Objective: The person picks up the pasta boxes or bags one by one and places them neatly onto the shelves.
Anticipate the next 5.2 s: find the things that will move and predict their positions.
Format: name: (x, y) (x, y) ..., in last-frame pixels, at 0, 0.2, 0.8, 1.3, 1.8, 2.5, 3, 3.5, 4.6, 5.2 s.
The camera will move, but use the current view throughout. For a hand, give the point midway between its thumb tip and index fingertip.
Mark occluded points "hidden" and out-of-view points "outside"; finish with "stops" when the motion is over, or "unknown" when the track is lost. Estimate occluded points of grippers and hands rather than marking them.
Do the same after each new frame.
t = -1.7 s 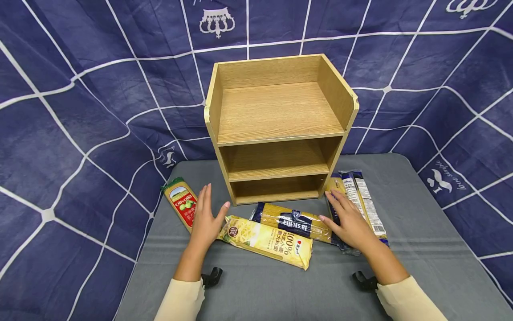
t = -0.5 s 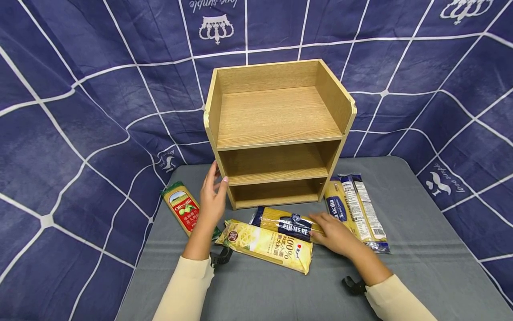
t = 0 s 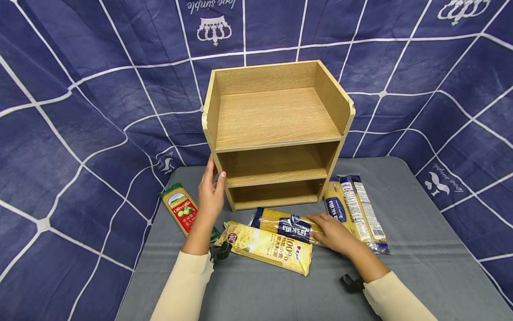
La Sicilia spaghetti bag with dark navy label and ends: (294, 227) (293, 227) (294, 227) (294, 229) (294, 229) (299, 224) (302, 215) (306, 201) (321, 143) (324, 136)
right hand: (308, 227) (307, 226) (307, 229) (305, 230) (303, 229) (310, 226) (317, 217) (326, 204) (341, 152) (341, 142)

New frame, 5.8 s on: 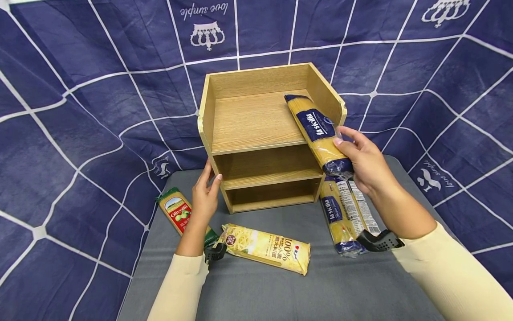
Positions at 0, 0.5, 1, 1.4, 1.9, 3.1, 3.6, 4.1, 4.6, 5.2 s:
La Sicilia spaghetti bag with dark navy label and ends: (317, 128) (312, 132) (313, 132) (311, 126) (309, 118) (307, 113) stops
right hand: (333, 132) (331, 149) (334, 163) (331, 154) (335, 139) (346, 149) (361, 172) (357, 198) (349, 220) (348, 232)

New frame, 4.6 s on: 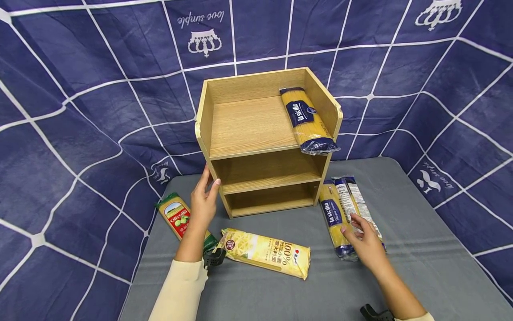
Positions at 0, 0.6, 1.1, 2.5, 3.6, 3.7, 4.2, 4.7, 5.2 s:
La Sicilia spaghetti bag with blue oval label: (337, 220) (337, 220) (335, 220) (334, 222) (338, 215) (340, 212) (350, 194) (358, 178) (364, 159)
right hand: (348, 223) (348, 235) (342, 248) (341, 243) (349, 237) (352, 234) (364, 217) (374, 200) (387, 184)

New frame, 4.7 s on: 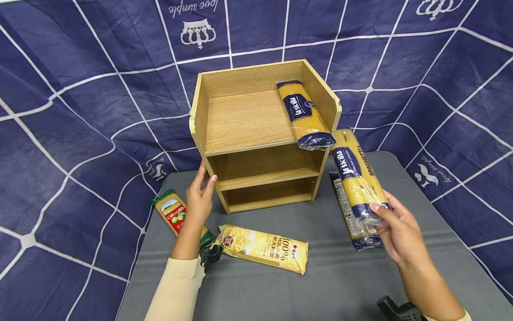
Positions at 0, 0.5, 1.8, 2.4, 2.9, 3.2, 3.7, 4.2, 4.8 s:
La Sicilia spaghetti bag with blue oval label: (358, 176) (365, 156) (362, 105) (333, 97) (309, 105) (297, 116) (283, 131) (276, 137) (276, 138)
right hand: (373, 197) (386, 180) (394, 124) (359, 113) (333, 123) (320, 130) (304, 143) (293, 155) (289, 169)

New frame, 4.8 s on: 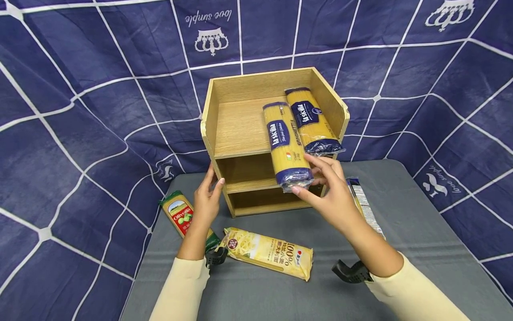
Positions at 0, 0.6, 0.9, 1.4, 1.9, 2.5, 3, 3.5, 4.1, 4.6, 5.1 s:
La Sicilia spaghetti bag with blue oval label: (285, 142) (283, 137) (280, 130) (278, 120) stops
left hand: (213, 170) (214, 170) (214, 170) (213, 170) (213, 170) (211, 167) (208, 160) (203, 146) (205, 131) stops
right hand: (297, 173) (293, 170) (289, 160) (287, 143) (287, 143) (318, 157) (363, 196) (373, 226) (376, 233) stops

